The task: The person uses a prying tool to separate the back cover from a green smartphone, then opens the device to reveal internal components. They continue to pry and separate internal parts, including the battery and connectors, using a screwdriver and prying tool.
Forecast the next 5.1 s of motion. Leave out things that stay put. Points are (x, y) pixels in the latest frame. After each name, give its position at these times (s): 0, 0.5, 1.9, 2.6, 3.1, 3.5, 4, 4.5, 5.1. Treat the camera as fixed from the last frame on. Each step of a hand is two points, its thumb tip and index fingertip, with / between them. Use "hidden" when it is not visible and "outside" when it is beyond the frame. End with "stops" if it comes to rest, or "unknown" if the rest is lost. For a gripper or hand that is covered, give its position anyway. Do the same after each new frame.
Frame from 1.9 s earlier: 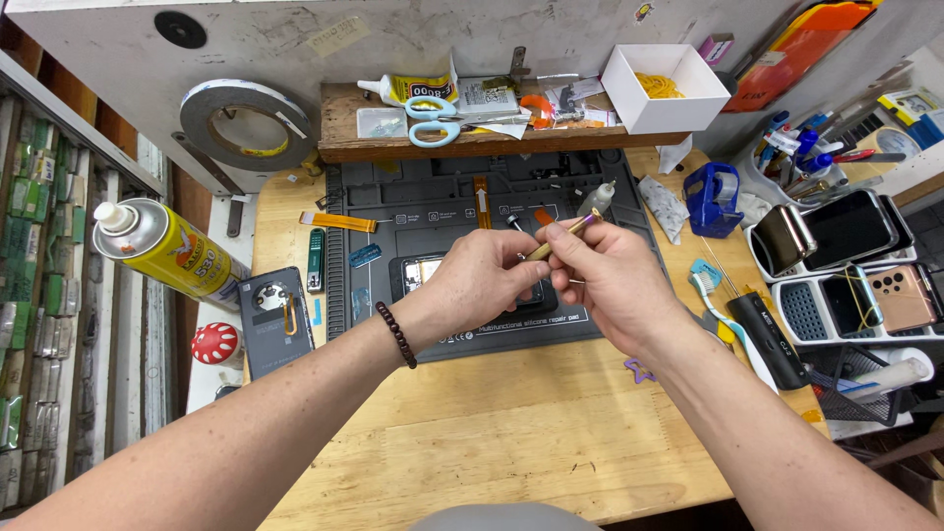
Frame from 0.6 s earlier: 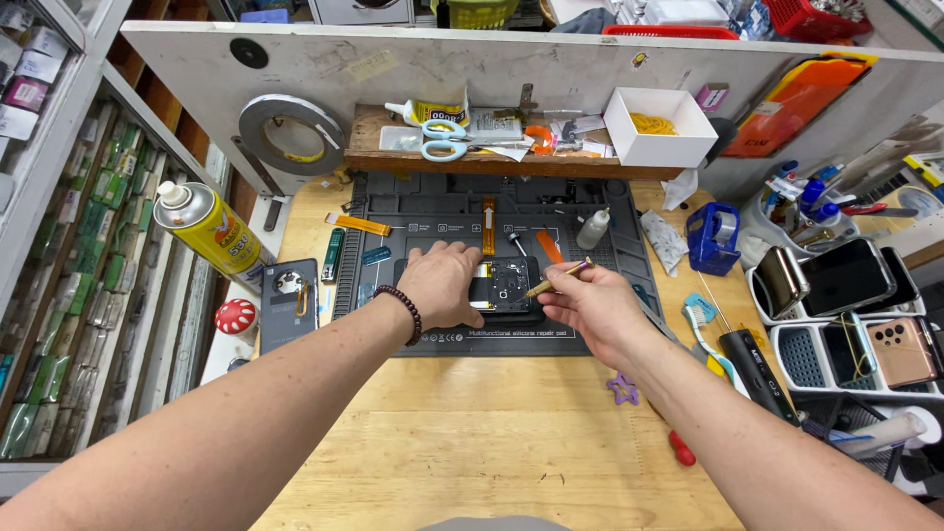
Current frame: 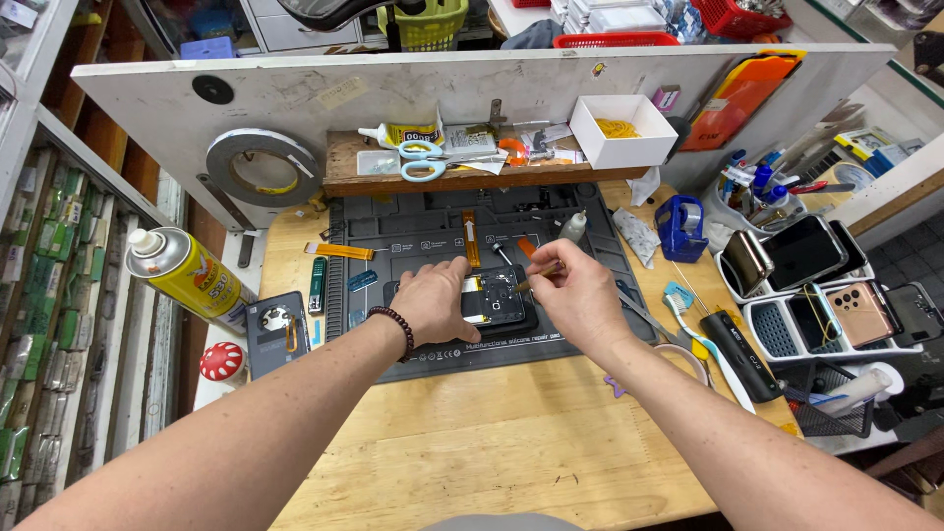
gold precision screwdriver with purple cap: (540, 274) (549, 275) (491, 277) (500, 257) (517, 276) (529, 259) (519, 274) (508, 280) (494, 287)
left hand: (475, 346)/(463, 284) (482, 347)/(468, 288) (476, 348)/(465, 288) (504, 323)/(490, 272) (497, 314)/(493, 282) (490, 291)/(486, 288) (432, 257)/(421, 262) (385, 244)/(389, 238) (393, 235)/(401, 233)
right hand: (533, 276)/(537, 262) (539, 276)/(543, 263) (507, 272)/(493, 271) (520, 266)/(501, 261) (530, 275)/(515, 264) (523, 262)/(517, 248) (512, 280)/(505, 267) (494, 287)/(469, 274) (495, 268)/(482, 264)

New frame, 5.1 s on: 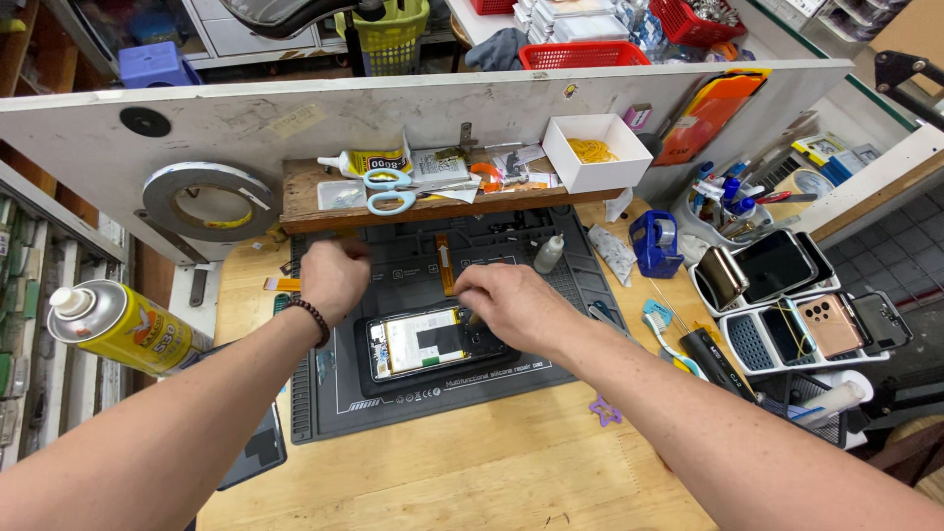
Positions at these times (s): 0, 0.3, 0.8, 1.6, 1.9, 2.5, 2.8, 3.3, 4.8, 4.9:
gold precision screwdriver with purple cap: (472, 313) (473, 307) (463, 304) (484, 298) (507, 274) (523, 303) (514, 306) (514, 304) hidden hidden
left hand: (362, 258)/(370, 254) (441, 312)/(444, 303) (458, 345)/(459, 317) (462, 333)/(458, 323) (406, 283)/(401, 284) (351, 247)/(355, 250) (402, 273)/(401, 263) (460, 374)/(445, 313) (460, 371)/(450, 304) (460, 371)/(449, 303)
right hand: (472, 293)/(458, 289) (470, 293)/(456, 285) (472, 297)/(458, 293) (483, 290)/(469, 280) (501, 271)/(490, 262) (513, 298)/(506, 290) (506, 302)/(499, 292) (507, 300)/(501, 291) (475, 307)/(454, 299) (478, 308)/(451, 299)

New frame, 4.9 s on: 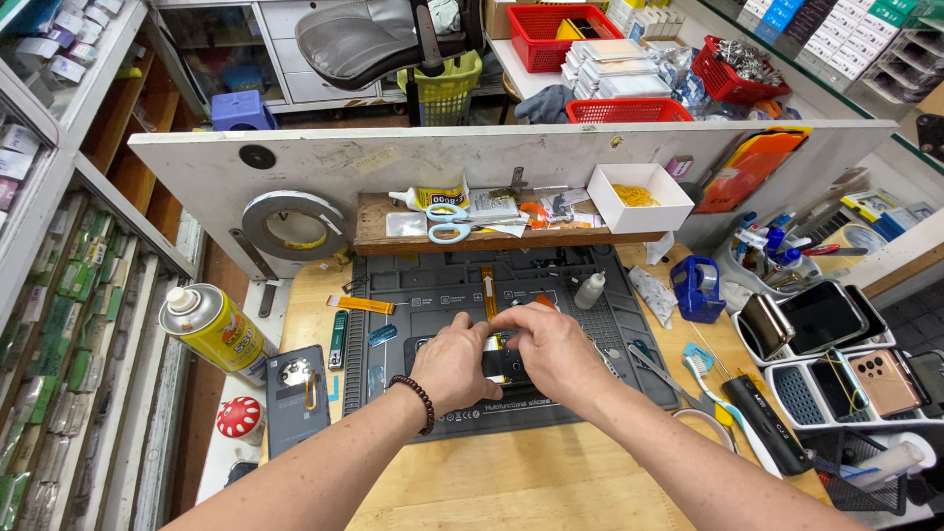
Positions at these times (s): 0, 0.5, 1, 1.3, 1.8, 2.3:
gold precision screwdriver with purple cap: hidden (522, 332) (535, 329) (551, 313) (576, 331) (566, 329)
left hand: (496, 401)/(489, 334) (497, 400)/(485, 337) (500, 361)/(493, 343) (440, 308)/(439, 308) (390, 275)/(403, 277) (471, 329)/(463, 312)
right hand: (518, 339)/(492, 329) (533, 341)/(514, 326) (529, 326)/(521, 311) (544, 311)/(538, 298) (568, 327)/(560, 315) (561, 327)/(556, 313)

